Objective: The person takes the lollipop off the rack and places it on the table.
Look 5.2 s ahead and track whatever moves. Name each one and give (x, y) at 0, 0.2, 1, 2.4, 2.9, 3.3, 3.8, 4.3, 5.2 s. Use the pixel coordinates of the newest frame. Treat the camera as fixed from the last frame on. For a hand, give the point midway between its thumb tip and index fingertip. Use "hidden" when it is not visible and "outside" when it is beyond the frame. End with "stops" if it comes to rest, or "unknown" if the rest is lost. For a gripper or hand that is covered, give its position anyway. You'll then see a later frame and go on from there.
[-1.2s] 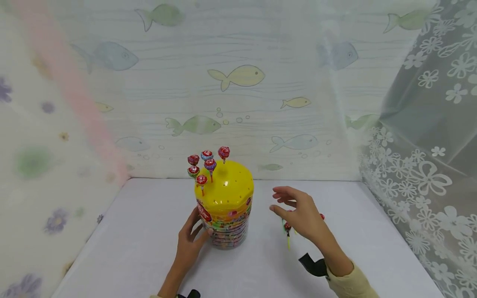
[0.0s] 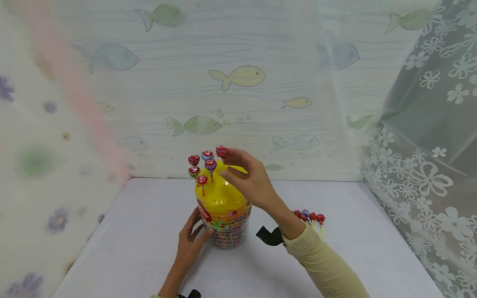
red lollipop with yellow stick: (221, 152) (221, 153) (223, 150) (281, 196) (292, 217) (299, 227) (299, 230) (295, 230) (294, 232)
right hand: (222, 162) (221, 160) (220, 155) (276, 202) (290, 221) (297, 233) (297, 236) (293, 237) (280, 215)

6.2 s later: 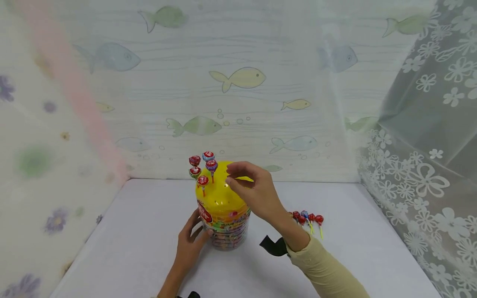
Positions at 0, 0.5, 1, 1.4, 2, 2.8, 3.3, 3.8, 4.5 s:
purple lollipop with red stick: (212, 166) (211, 166) (209, 166) (208, 166) (214, 161) (223, 164) (248, 177) (272, 188) (287, 208)
right hand: (225, 175) (212, 173) (209, 172) (208, 171) (211, 164) (224, 168) (245, 179) (268, 191) (284, 212)

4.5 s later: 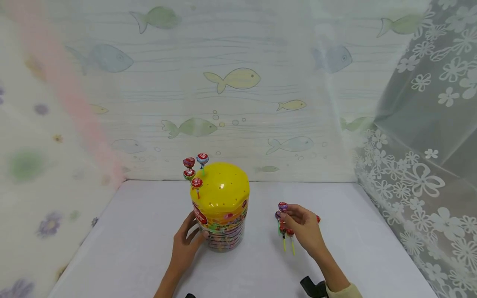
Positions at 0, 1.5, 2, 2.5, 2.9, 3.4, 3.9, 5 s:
purple lollipop with red stick: (283, 208) (300, 231) (300, 231) (298, 232) (298, 232) hidden hidden (294, 231)
right hand: (279, 213) (298, 237) (299, 236) (298, 238) (298, 234) (279, 214) (247, 188) (191, 184)

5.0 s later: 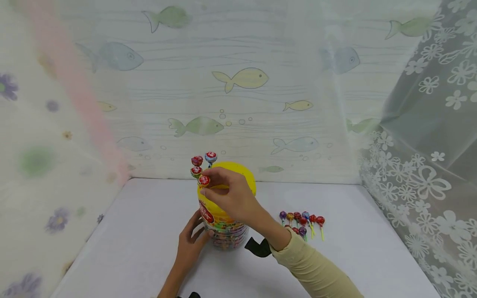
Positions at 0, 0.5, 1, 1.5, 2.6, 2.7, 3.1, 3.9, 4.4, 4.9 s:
orange lollipop with red stick: (204, 181) (204, 182) (204, 177) (216, 180) (285, 217) (291, 222) (306, 232) (315, 236) (310, 234) (310, 235)
right hand: (199, 183) (200, 185) (201, 181) (213, 184) (281, 220) (287, 224) (303, 234) (313, 238) (310, 237) (314, 236)

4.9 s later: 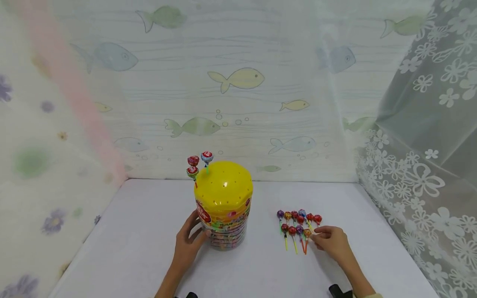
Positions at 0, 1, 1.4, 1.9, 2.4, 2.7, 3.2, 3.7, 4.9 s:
blue lollipop with green stick: (207, 156) (207, 156) (207, 156) (205, 158) (204, 153) (208, 147) (219, 150) (238, 161) (291, 195)
right hand: (311, 234) (250, 183) (219, 164) (204, 163) (202, 158) (205, 152) (216, 155) (235, 166) (288, 199)

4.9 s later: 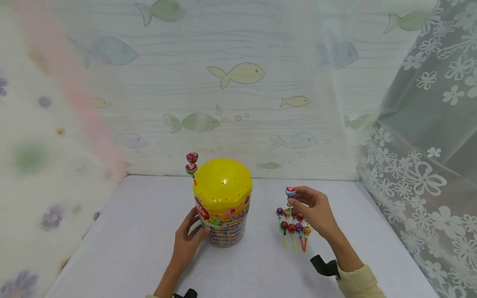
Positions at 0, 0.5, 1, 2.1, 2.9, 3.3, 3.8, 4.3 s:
blue lollipop with green stick: (291, 193) (307, 214) (324, 225) (314, 230) stops
right hand: (287, 197) (306, 216) (321, 228) (315, 233) (290, 209) (252, 199) (224, 183) (198, 176)

